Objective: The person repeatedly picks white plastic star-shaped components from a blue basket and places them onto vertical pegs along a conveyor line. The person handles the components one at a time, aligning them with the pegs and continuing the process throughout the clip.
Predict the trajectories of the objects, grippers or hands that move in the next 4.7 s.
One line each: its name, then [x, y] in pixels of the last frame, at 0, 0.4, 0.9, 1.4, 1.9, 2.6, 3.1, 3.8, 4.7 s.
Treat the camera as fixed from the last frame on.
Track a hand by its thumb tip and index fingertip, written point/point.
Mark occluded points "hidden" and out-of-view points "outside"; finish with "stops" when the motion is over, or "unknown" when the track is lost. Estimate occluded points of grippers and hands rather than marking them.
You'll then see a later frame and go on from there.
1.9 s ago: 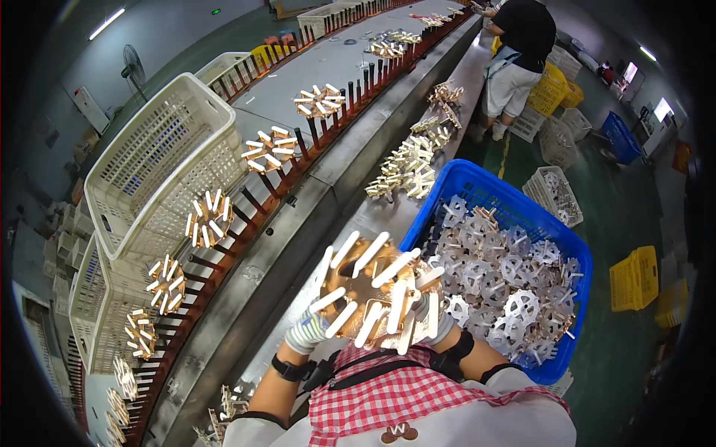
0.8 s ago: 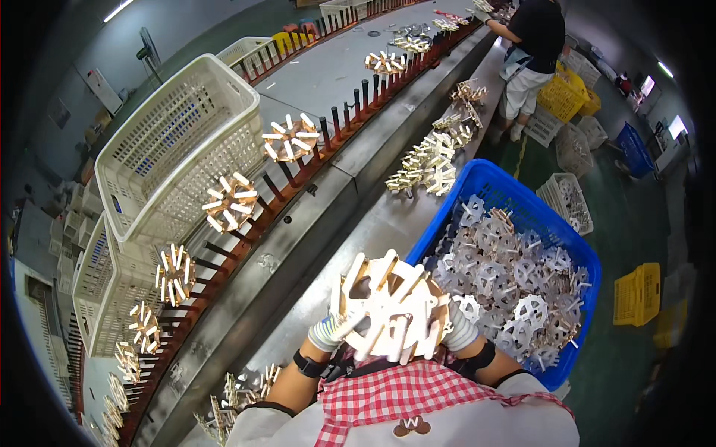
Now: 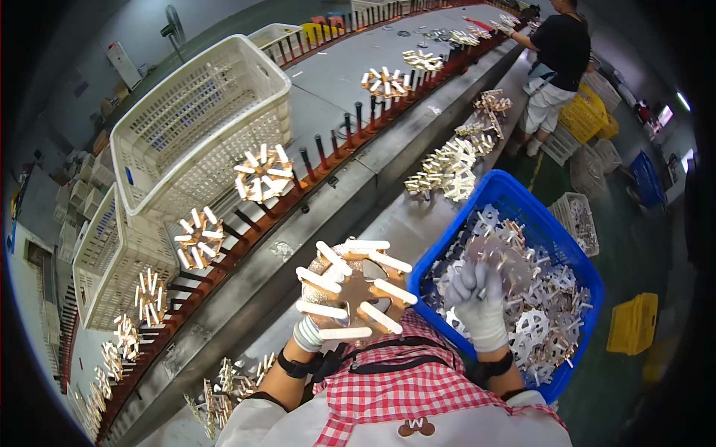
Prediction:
copper star-shaped component with white bars: [354, 289] [439, 245] [480, 184] [503, 148] [330, 118] [372, 87] stops
copper star-shaped component with white bars: [498, 266] [500, 249] [535, 205] [523, 172] [544, 132] [527, 115] [508, 103] [492, 97] [477, 80]
left hand: [359, 318]/[361, 263] [408, 316]/[412, 269] [449, 233]/[441, 207] [469, 220]/[469, 197] [324, 152]/[314, 144] [345, 151]/[336, 151] [267, 184]/[260, 191] [276, 174]/[262, 179] [347, 131]/[330, 139]
right hand: [494, 273]/[480, 288] [476, 256]/[458, 238] [500, 205]/[490, 191] [524, 182]/[500, 177] [526, 133]/[520, 128] [508, 109]/[501, 106] [487, 93]/[478, 90] [488, 93]/[480, 93] [482, 74]/[464, 79]

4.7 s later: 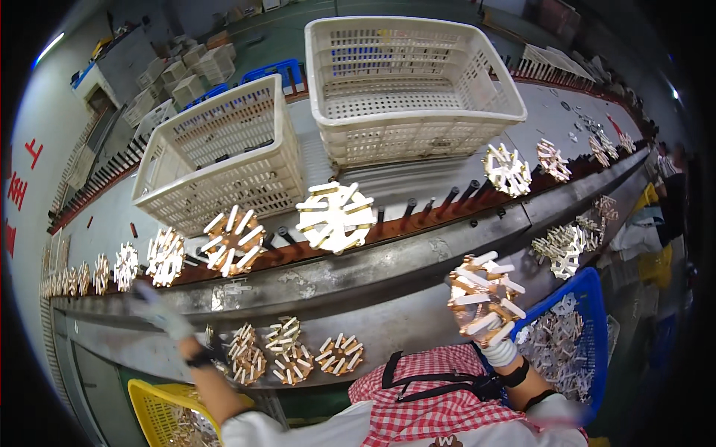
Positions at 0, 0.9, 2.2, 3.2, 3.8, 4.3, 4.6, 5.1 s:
copper star-shaped component with white bars: [484, 296] [409, 186] [212, 276] stops
copper star-shaped component with white bars: [339, 354] [339, 354] [434, 327] [554, 178] [377, 225] stops
left hand: [155, 283]/[142, 281] [398, 212]/[393, 200] [306, 236]/[301, 225] [218, 238]/[207, 219] [391, 267]/[394, 251] [382, 209]/[376, 198] [348, 212]/[347, 203] [305, 222]/[306, 206]
right hand: [512, 284]/[464, 273] [511, 289]/[509, 268] [420, 338]/[420, 330] [504, 184]/[508, 182] [465, 217]/[469, 209] [397, 222]/[391, 213] [370, 225]/[360, 218] [352, 266]/[345, 251]

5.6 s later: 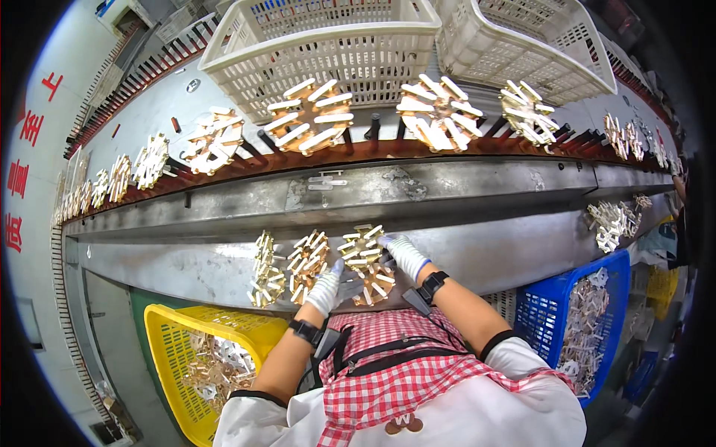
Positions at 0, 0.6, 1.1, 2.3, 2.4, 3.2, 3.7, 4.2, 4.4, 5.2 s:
pale gold star-shaped component: [364, 246] [476, 259] [558, 239] [675, 198] stops
copper star-shaped component with white bars: hidden hidden hidden hidden hidden [595, 343] [607, 338] [642, 224] hidden [686, 188]
left hand: [340, 260]/[353, 267] [420, 268]/[425, 260] [511, 264]/[519, 235] [396, 136]/[387, 122] [404, 140]/[392, 127] [594, 331]/[589, 331] [626, 327]/[618, 331] [620, 238]/[619, 233] [567, 176]/[571, 164] [435, 131]/[431, 123]
right hand: [380, 239]/[377, 245] [454, 279]/[447, 244] [507, 264]/[515, 244] [596, 312]/[594, 310] [595, 315]/[593, 314] [608, 340]/[611, 341] [629, 340]/[631, 340] [597, 341]/[600, 342] [596, 344]/[594, 344] [631, 291]/[627, 276]

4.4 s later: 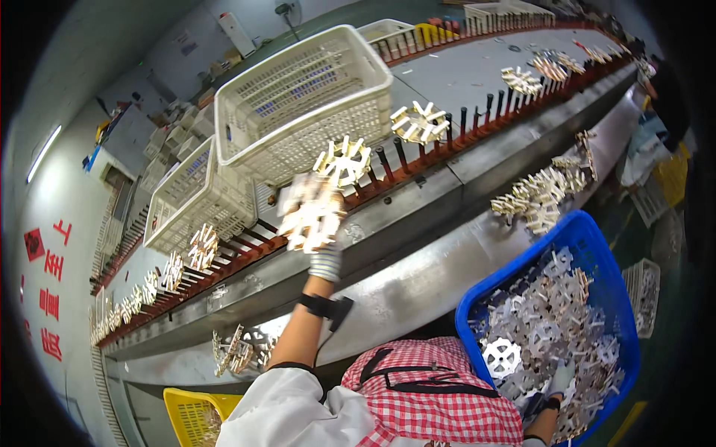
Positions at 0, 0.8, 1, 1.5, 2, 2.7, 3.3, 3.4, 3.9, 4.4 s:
copper star-shaped component with white bars: [310, 212] [156, 251] [169, 261] stops
copper star-shaped component with white bars: hidden [458, 306] [413, 284] [353, 298] [342, 156] [242, 248] stops
copper star-shaped component with white bars: hidden hidden hidden hidden hidden hidden hidden hidden [615, 355] [387, 351]
left hand: [341, 228]/[337, 214] [248, 243]/[246, 237] [245, 252]/[242, 249] [365, 311]/[384, 280] [362, 167]/[356, 160] [373, 218]/[376, 209] [280, 201]/[281, 194] [281, 203]/[283, 197] [258, 227]/[256, 220] [394, 361]/[411, 324]
right hand: [563, 359]/[565, 358] [510, 318]/[507, 294] [434, 304]/[439, 286] [359, 315]/[373, 283] [505, 357]/[500, 346] [590, 421]/[597, 420] [610, 396]/[620, 392] [611, 396]/[621, 393] [627, 367]/[631, 361] [411, 345]/[416, 327]

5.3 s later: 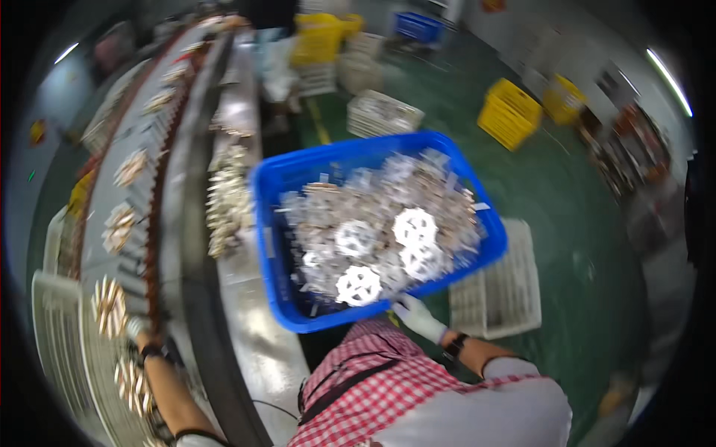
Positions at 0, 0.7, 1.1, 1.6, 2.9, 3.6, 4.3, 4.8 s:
copper star-shaped component with white bars: [109, 306] [170, 320] [170, 320] [170, 320] [170, 320] [170, 320] [170, 320] hidden
copper star-shaped component with white bars: hidden hidden [487, 202] [496, 187] [207, 320] [129, 347] [138, 410] [143, 419]
copper star-shaped component with white bars: hidden hidden hidden hidden hidden hidden [306, 240] [233, 250]
left hand: [143, 306]/[143, 307] [506, 367]/[528, 321] [528, 281]/[536, 257] [521, 217]/[524, 206] [231, 313]/[220, 306] [150, 338]/[142, 339] [156, 402]/[153, 405] [260, 323]/[246, 301]
right hand: [396, 304]/[394, 299] [494, 226]/[499, 216] [495, 212]/[494, 204] [505, 198]/[504, 193] [470, 175]/[481, 172] [471, 174]/[476, 168] [326, 224]/[320, 201] [274, 277]/[256, 253]

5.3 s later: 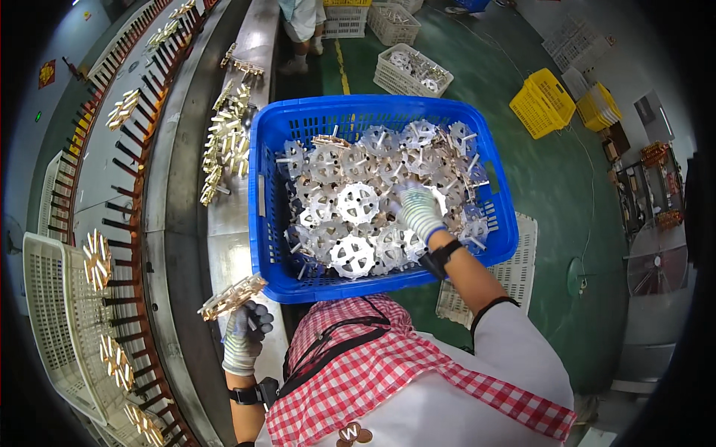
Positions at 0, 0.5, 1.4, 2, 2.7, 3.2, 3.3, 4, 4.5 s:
copper star-shaped component with white bars: [233, 297] [216, 290] [126, 254] [114, 285] [118, 235] stops
copper star-shaped component with white bars: hidden hidden hidden [355, 192] [249, 215] [251, 181] [250, 171] [254, 113] [237, 103]
copper star-shaped component with white bars: hidden [442, 160] [427, 194] [395, 173] [293, 234] [316, 174] [316, 165] [300, 113] [317, 83]
left hand: [241, 308]/[251, 307] [231, 302]/[241, 302] [140, 258]/[132, 251] [127, 275]/[122, 276] [268, 253]/[272, 230] [259, 196]/[248, 177] [259, 186]/[246, 168] [269, 125]/[253, 109] [244, 112]/[228, 102]
right hand: [394, 204]/[399, 186] [448, 176]/[447, 172] [428, 210]/[430, 206] [398, 192]/[395, 185] [272, 234]/[261, 216] [285, 181]/[279, 154] [287, 176]/[277, 151] [289, 119]/[275, 111] [298, 77]/[291, 74]

